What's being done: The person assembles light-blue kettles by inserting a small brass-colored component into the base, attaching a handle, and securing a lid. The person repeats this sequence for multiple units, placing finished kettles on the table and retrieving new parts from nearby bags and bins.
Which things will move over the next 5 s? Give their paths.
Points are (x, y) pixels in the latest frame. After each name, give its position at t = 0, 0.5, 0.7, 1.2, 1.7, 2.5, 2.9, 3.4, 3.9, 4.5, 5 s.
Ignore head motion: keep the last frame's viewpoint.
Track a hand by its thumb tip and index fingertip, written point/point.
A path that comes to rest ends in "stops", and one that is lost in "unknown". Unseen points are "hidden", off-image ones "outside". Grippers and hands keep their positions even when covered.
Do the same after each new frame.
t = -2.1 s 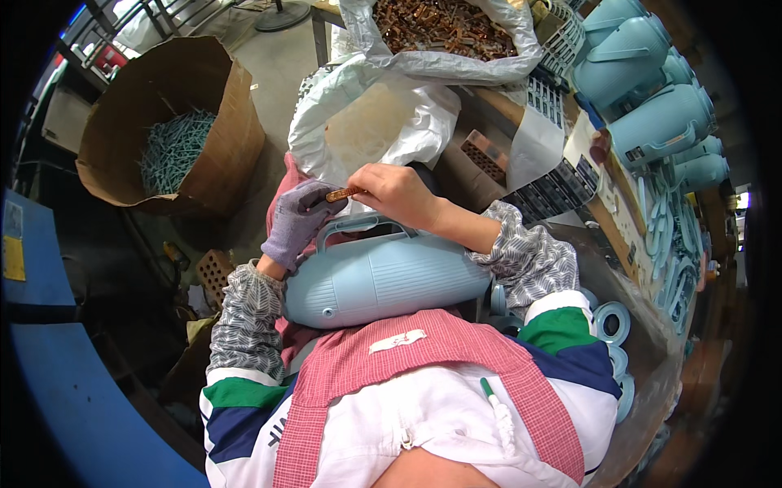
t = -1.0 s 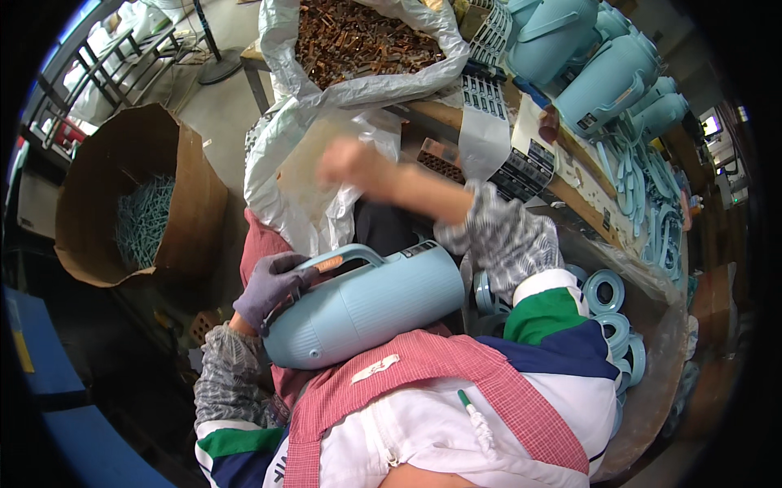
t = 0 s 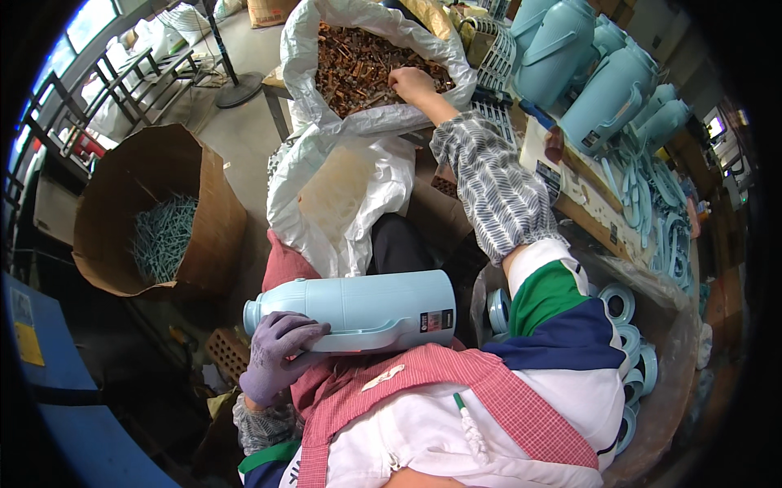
light-blue kettle body: (354, 312) (350, 305) (344, 312) (344, 312) (338, 324) (395, 308) (467, 287) (360, 273) (334, 272) (324, 275) (327, 324)
small copper-colored strip: hidden hidden (340, 138) (312, 278) (334, 342) (349, 307) hidden hidden hidden hidden hidden
round light-blue base cap: hidden hidden hidden hidden hidden hidden hidden (490, 306) (416, 221) (384, 225) (480, 316)
left hand: (323, 358)/(323, 328) (323, 354)/(327, 334) (305, 266)/(297, 238) (311, 286)/(301, 257) (339, 372)/(314, 332) (317, 317)/(310, 283) (359, 227)/(367, 216) (244, 244)/(261, 244) (226, 301)/(245, 299) (235, 315)/(249, 308) (324, 379)/(334, 329)
right hand: (394, 86)/(391, 84) (399, 84)/(393, 71) (347, 139)/(342, 129) (329, 282)/(323, 270) (350, 342)/(345, 337) (381, 303)/(373, 280) (473, 239)/(467, 238) (484, 325)/(496, 311) (420, 242)/(419, 214) (387, 263)/(387, 238) (347, 272)/(352, 275)

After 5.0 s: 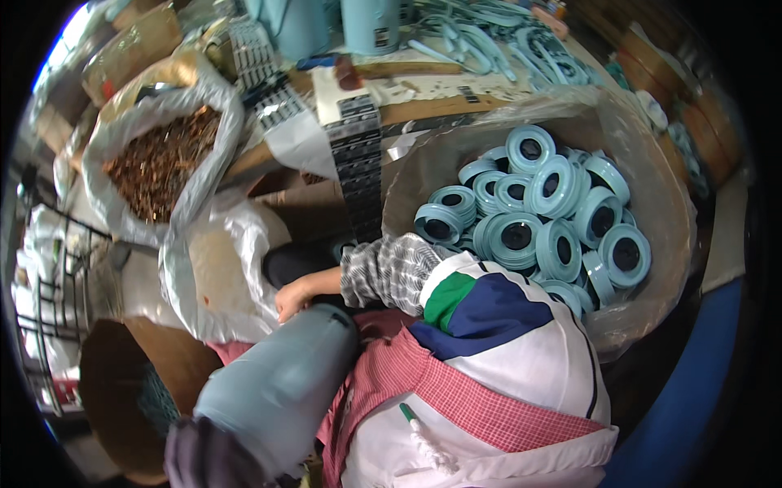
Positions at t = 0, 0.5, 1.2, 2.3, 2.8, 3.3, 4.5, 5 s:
light-blue kettle body: (279, 388) (253, 340) (305, 363) (310, 379) (245, 418) (286, 44) hidden hidden
light-blue kettle body: outside outside outside outside outside outside outside (367, 471)
light-blue arched carry handle: hidden (465, 51) (304, 257) (204, 324) (177, 471) (237, 25) hidden hidden
left hand: (237, 461)/(213, 425) (204, 392)/(194, 377) (232, 317)/(206, 291) (267, 385)/(266, 369) (225, 437)/(206, 418) (330, 470)/(338, 460) (275, 428)/(270, 423) (360, 477)/(344, 487)
right hand: (283, 322)/(291, 318) (472, 73)/(470, 65) (284, 176)/(244, 203) (279, 313)/(273, 319) (237, 377)/(185, 336) outside (377, 75)/(374, 70) (320, 122)/(316, 115)

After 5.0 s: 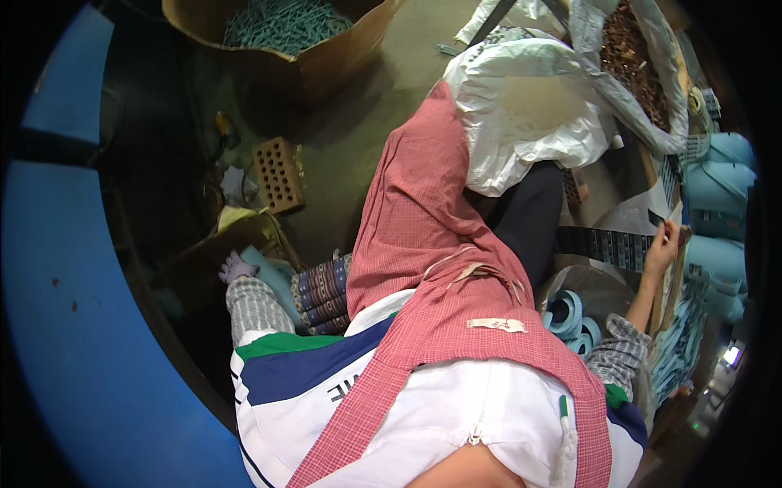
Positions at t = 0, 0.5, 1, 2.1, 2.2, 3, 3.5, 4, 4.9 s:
light-blue kettle body: (272, 279) (341, 110) (562, 184) (552, 191) (550, 188) (580, 246) hidden (712, 234) (669, 265)
black rectangular label: (656, 218) (604, 178) (532, 235) (507, 248) (506, 255) hidden hidden hidden hidden
left hand: (257, 269)/(234, 252) (352, 202)/(334, 186) (494, 146)/(482, 110) (511, 133)/(513, 113) (496, 103)/(497, 83) (533, 93)/(529, 71) outside (635, 200)/(672, 153) (603, 217)/(639, 193)
right hand: (660, 224)/(663, 220) (602, 196)/(604, 185) (538, 230)/(548, 201) (510, 202)/(525, 188) (509, 209)/(521, 192) (499, 107)/(502, 107) (558, 138)/(556, 139) (669, 186)/(666, 160) (610, 219)/(605, 206)

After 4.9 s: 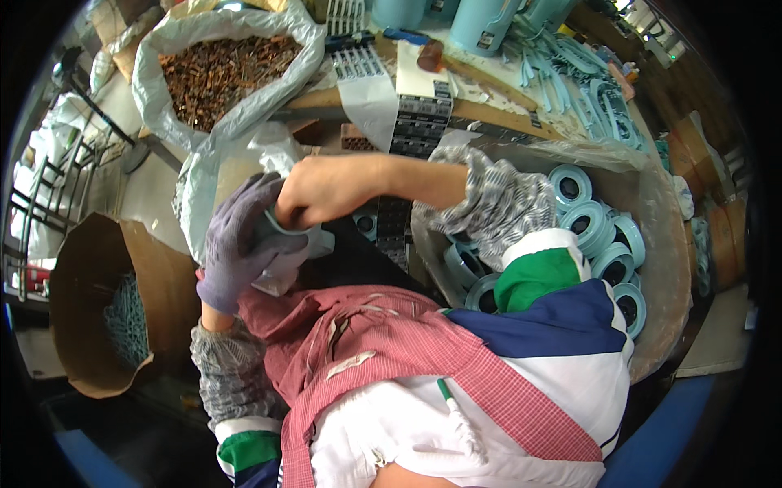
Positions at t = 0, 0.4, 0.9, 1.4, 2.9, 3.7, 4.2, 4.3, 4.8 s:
light-blue kettle body: (291, 244) (203, 235) (267, 277) (254, 271) (254, 300) (255, 297) (263, 298) (259, 304) (283, 343)
narrow black logo sticker: hidden hidden hidden hidden (238, 291) (239, 285) (232, 290) (222, 306) hidden
left hand: (291, 240)/(277, 186) (110, 262)/(101, 237) (158, 217)/(164, 219) (151, 224)/(158, 239) (220, 283)/(198, 250) (225, 284)/(199, 247) (207, 283)/(183, 256) (176, 273)/(155, 255) (245, 347)/(237, 335)
right hand: (302, 225)/(290, 224) (434, 84)/(426, 81) (369, 69)/(364, 64) (341, 90)/(340, 75) (245, 281)/(248, 275) (247, 271)/(250, 269) (246, 264)/(248, 247) (241, 274)/(236, 258) (248, 82)/(246, 73)

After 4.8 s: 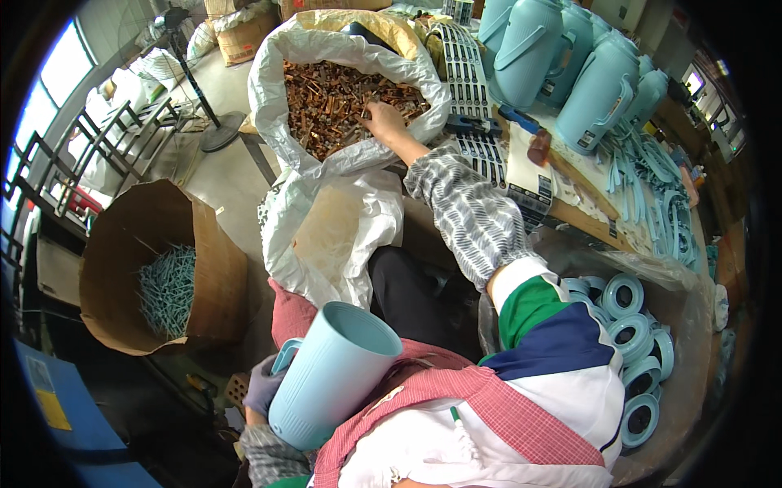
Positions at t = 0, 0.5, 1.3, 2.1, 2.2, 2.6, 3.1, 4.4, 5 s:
light-blue kettle body: (330, 376) (373, 340) (390, 358) (387, 363) (391, 358) (366, 343) (369, 344) (381, 352) (455, 261)
small copper-colored strip: hidden hidden (336, 307) (353, 316) (355, 317) hidden hidden hidden (434, 197)
black rectangular label: hidden (398, 278) hidden hidden hidden (443, 329) (447, 334) (437, 325) hidden
left hand: (290, 367)/(284, 353) (316, 329)/(307, 312) (330, 320)/(324, 305) (343, 324)/(344, 323) (344, 326)/(342, 325) (343, 372)/(337, 345) (345, 382)/(339, 355) (350, 394)/(338, 370) (338, 234)/(344, 221)
right hand: (363, 119)/(363, 109) (369, 96)/(372, 93) (347, 310)/(341, 301) (358, 319)/(360, 315) (351, 299)/(354, 293) (342, 119)/(343, 115) (344, 119)/(351, 114) (369, 389)/(360, 369) (519, 162)/(517, 152)

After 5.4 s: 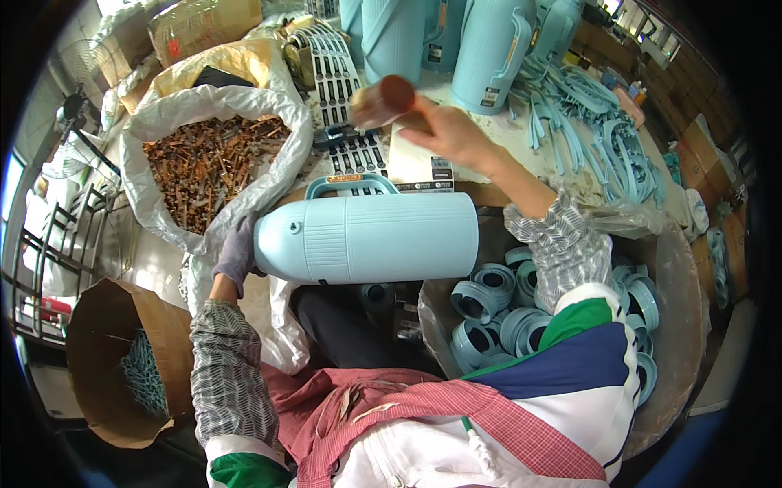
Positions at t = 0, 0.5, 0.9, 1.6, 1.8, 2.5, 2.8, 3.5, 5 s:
light-blue kettle body: (364, 238) (370, 228) (320, 329) (294, 334) (279, 322) (271, 323) (256, 349) (252, 325) (266, 366)
small copper-colored strip: (346, 179) (348, 177) (305, 220) (225, 315) (215, 308) (192, 321) hidden hidden hidden
small copper-colored strip: hidden hidden hidden hidden hidden hidden hidden (189, 304) (260, 306)
round light-blue base cap: hidden hidden (478, 299) (367, 269) (322, 273) (307, 281) (293, 302) (331, 254) hidden
wooden-handled mallet: (384, 102) (394, 114) (418, 115) stops
left hand: (259, 269)/(263, 214) (268, 255)/(259, 216) (254, 318)/(259, 300) (209, 394)/(220, 378) (211, 384)/(221, 367) (206, 391)/(208, 380) (194, 393)/(208, 376) (166, 393)/(172, 371) (184, 369)/(180, 364)
right hand: (404, 138)/(406, 115) (424, 134)/(423, 115) (480, 293)/(492, 276) (374, 276)/(372, 249) (326, 310)/(319, 272) (308, 313)/(301, 276) (308, 330)/(297, 292) (312, 253)/(301, 242) (556, 109)/(557, 112)

